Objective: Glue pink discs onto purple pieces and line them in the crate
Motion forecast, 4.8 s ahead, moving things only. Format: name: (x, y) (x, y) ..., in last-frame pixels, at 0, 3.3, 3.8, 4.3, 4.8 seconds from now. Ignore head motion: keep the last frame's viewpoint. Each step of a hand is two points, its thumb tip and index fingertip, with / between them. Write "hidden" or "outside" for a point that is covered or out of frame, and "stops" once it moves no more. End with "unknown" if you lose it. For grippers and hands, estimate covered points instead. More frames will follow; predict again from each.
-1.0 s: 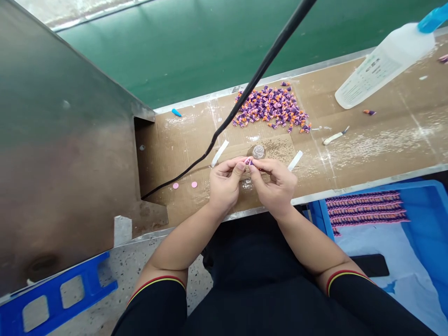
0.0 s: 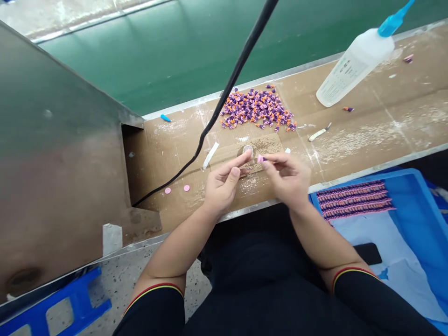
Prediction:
small purple and orange piece: (263, 160) hidden (249, 149) (249, 150) (259, 136)
small pink disc: (260, 160) hidden hidden (158, 264) (240, 157)
right hand: (264, 160)/(262, 157) (261, 122)/(253, 115) (253, 147)/(249, 151) (251, 150)/(248, 154) (263, 137)/(259, 135)

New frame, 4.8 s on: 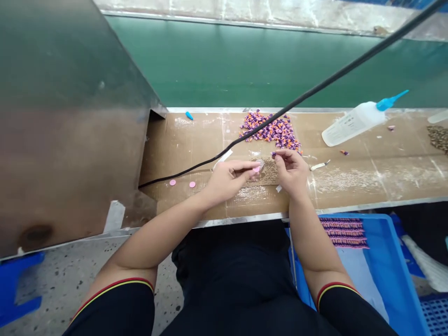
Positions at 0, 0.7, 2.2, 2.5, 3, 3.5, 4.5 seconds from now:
small purple and orange piece: (274, 155) (255, 173) (248, 168) (248, 170) (251, 171) (263, 176) (361, 225)
small pink disc: (257, 169) (247, 166) (246, 166) (247, 169) (248, 170) (260, 175) hidden
left hand: (260, 173)/(263, 166) (247, 167)/(253, 160) (247, 168)/(247, 168) (248, 171)/(249, 171) (248, 174)/(252, 170) (251, 177)/(254, 163) (248, 164)/(246, 161)
right hand: (277, 157)/(274, 154) (258, 175)/(256, 176) (250, 171)/(246, 169) (249, 173)/(245, 171) (252, 174)/(249, 173) (264, 177)/(261, 174) (354, 225)/(355, 224)

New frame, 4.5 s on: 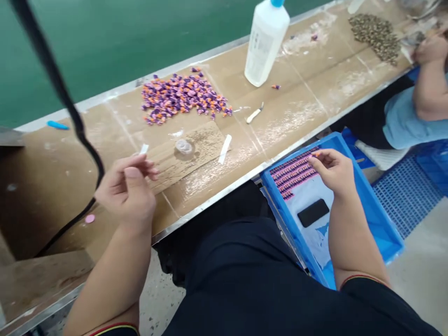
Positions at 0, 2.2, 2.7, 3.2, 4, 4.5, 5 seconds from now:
small purple and orange piece: hidden hidden (185, 144) (182, 148) (179, 162) (162, 172) (173, 165)
right hand: (304, 160)/(306, 158) (161, 118)/(163, 121) (189, 144)/(188, 145) (184, 145)/(184, 150) (175, 162)/(180, 161) (159, 173)/(166, 171) (172, 165)/(175, 165)

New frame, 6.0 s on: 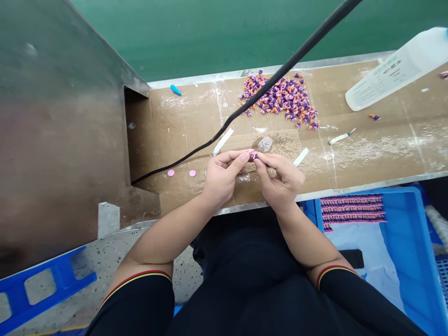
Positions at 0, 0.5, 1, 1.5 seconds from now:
left hand: (252, 153)/(251, 152) (255, 163)/(256, 157) (254, 162)/(254, 154) (260, 171)/(250, 138)
right hand: (257, 159)/(252, 157) (257, 162)/(255, 161) (258, 162)/(253, 157) (310, 165)/(303, 169)

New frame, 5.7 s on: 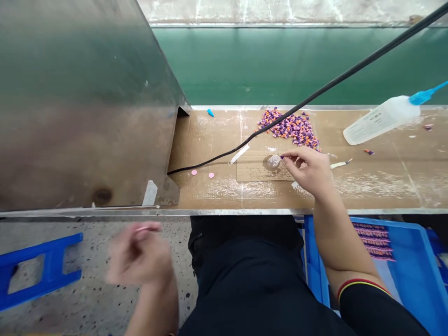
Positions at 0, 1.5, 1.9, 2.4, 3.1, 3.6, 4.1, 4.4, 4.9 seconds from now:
small purple and orange piece: (281, 157) (254, 194) (254, 194) (256, 197) (259, 199) (260, 198) (261, 202) stops
small pink disc: (143, 229) (249, 190) (251, 191) (254, 195) (258, 197) (258, 196) (259, 200) stops
left hand: (164, 215)/(156, 212) (247, 192)/(248, 190) (250, 194)/(250, 192) (250, 198)/(254, 195) (254, 203)/(259, 196) (256, 204)/(259, 197) (260, 205)/(264, 200) (260, 208)/(265, 201) (261, 208)/(264, 201)
right hand: (284, 160)/(279, 160) (256, 195)/(252, 194) (255, 196)/(254, 194) (256, 200)/(256, 199) (259, 201)/(259, 200) (264, 199)/(257, 199) (264, 201)/(258, 203) stops

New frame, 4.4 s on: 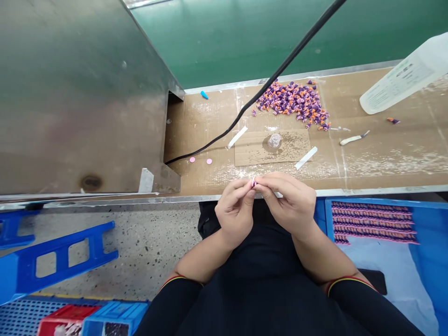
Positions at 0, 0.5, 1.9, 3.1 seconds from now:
small purple and orange piece: (254, 184) (254, 183) (328, 156) (355, 241)
small pink disc: (253, 182) (252, 181) (326, 157) (353, 240)
left hand: (253, 190)/(256, 182) (254, 191)/(255, 182) (251, 180)/(252, 172) (269, 169)/(261, 168)
right hand: (258, 185)/(250, 185) (258, 185)/(250, 186) (331, 157)/(327, 161) (357, 242)/(350, 240)

